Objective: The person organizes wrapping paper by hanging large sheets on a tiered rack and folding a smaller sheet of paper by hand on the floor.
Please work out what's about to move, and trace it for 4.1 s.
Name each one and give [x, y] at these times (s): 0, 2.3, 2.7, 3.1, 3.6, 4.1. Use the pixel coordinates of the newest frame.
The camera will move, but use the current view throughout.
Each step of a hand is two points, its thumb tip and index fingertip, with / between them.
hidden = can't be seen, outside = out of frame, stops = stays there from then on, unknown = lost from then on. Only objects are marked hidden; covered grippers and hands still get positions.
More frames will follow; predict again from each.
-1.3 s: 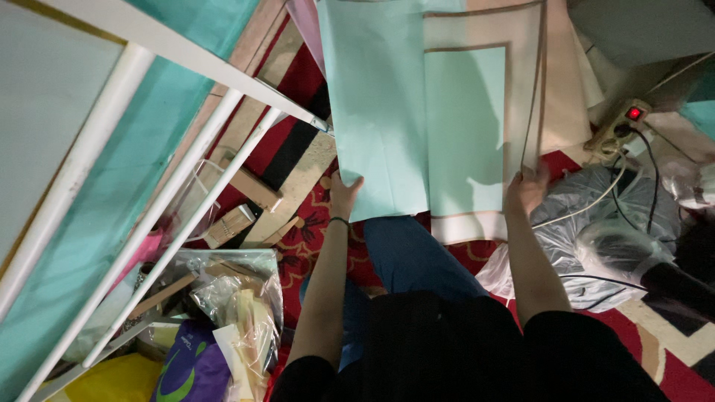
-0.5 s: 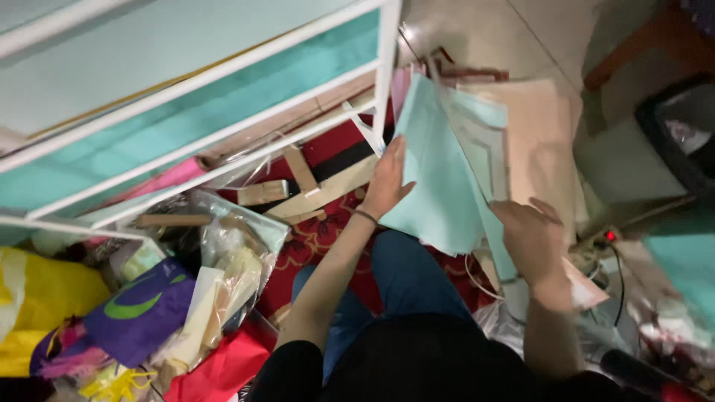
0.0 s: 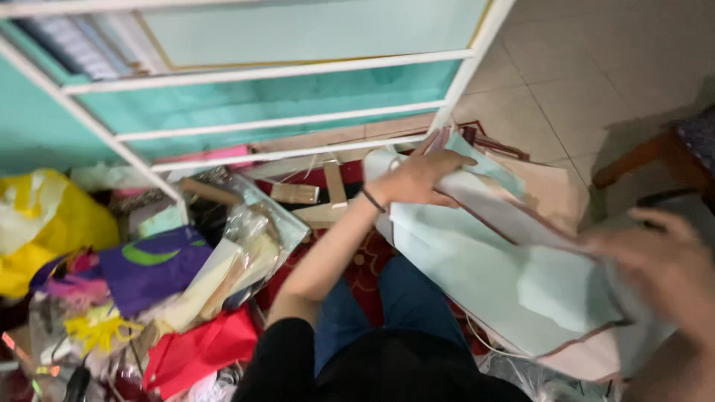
mint wrapping sheet with white and copper border: [508, 262] outside outside outside outside outside
left hand: [460, 213]/[475, 173] outside outside [144, 33]/[162, 51] [62, 9]/[62, 13] outside
right hand: [618, 261]/[582, 249] outside outside/[533, 1] outside unknown

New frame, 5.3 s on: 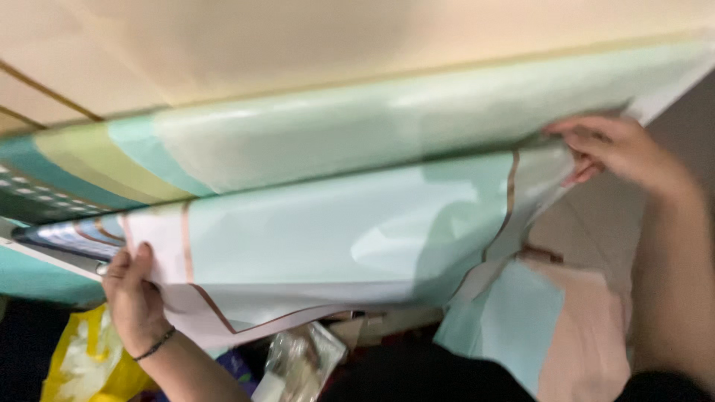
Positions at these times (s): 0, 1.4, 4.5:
mint wrapping sheet with white and copper border: [341, 240] [345, 223] hidden
left hand: [146, 245]/[146, 240] [149, 237]/[156, 237] [154, 230]/[147, 227]
right hand: [565, 144]/[549, 139] [537, 228]/[535, 231] unknown

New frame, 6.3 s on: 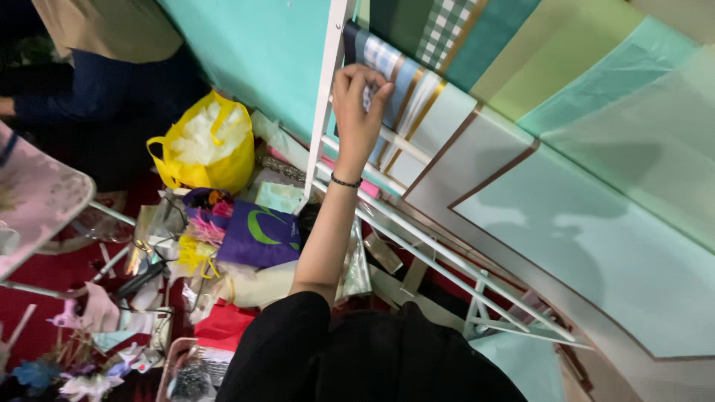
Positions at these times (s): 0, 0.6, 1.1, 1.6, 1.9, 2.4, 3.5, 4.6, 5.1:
left hand: [391, 90]/[384, 92] [396, 106]/[384, 98] [408, 113]/[394, 111] [407, 113]/[396, 107] [404, 113]/[404, 109] [403, 109]/[402, 106] [405, 107]/[399, 96] [389, 100]/[381, 93] [381, 95]/[367, 101]

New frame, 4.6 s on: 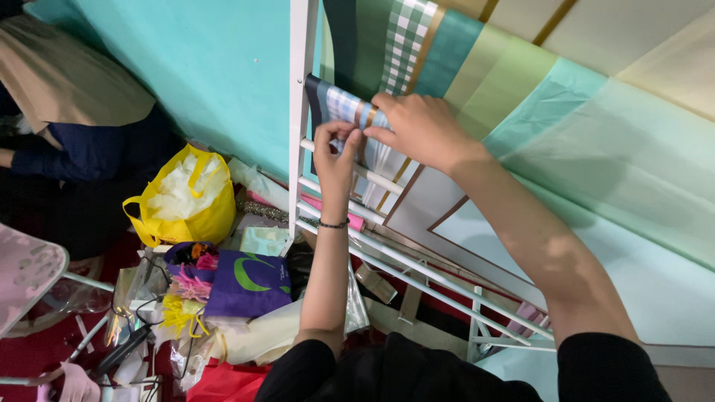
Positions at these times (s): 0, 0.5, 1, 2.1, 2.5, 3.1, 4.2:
left hand: [365, 128]/[356, 122] [357, 124]/[345, 131] [349, 124]/[349, 128] [344, 124]/[344, 130] [320, 108]/[275, 75] [352, 112]/[339, 91] [364, 115]/[342, 99]
right hand: [373, 140]/[381, 117] [367, 126]/[366, 106] [355, 116]/[351, 112] [353, 116]/[351, 92] [363, 114]/[361, 113] [376, 121]/[366, 129] [351, 117]/[372, 98]

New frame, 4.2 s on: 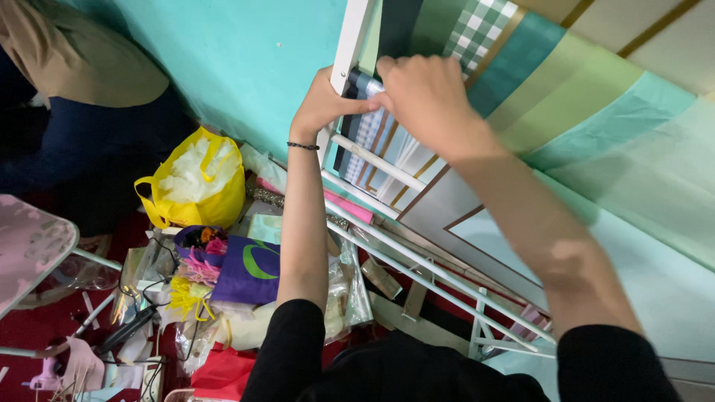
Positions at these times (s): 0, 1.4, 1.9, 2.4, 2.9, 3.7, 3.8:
mint wrapping sheet with white and copper border: [547, 257] [547, 257] [599, 262] [579, 251] [579, 248] [577, 231] [575, 232]
left hand: [392, 106]/[370, 89] [382, 99]/[353, 46] [420, 146]/[392, 126] [439, 164]/[403, 145] [449, 193]/[426, 166] [527, 223]/[481, 200] [522, 238]/[488, 203]
right hand: [377, 108]/[400, 90] [458, 123]/[461, 116] [448, 151]/[458, 123] [472, 240]/[472, 237] [546, 276]/[548, 266] [566, 248]/[564, 231] [552, 263]/[563, 228]

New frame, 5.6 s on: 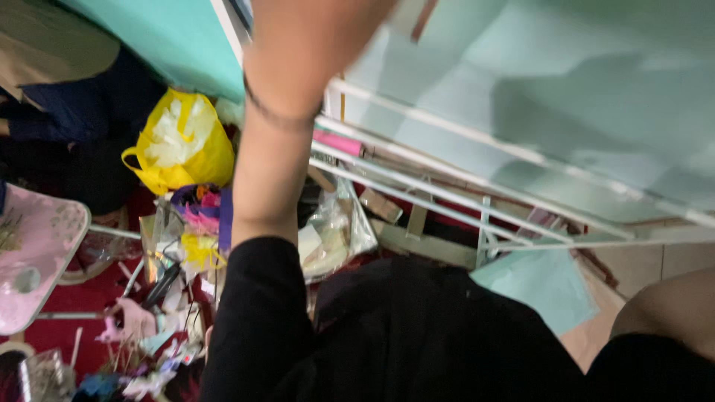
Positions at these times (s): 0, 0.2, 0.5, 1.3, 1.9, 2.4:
mint wrapping sheet with white and copper border: [536, 100] [511, 128] [508, 141] [500, 128] [526, 112] [552, 115]
left hand: [447, 33]/[458, 36] [429, 99]/[435, 105] [391, 168]/[392, 173] [386, 132]/[404, 127] [424, 160]/[415, 110] [437, 166]/[454, 138]

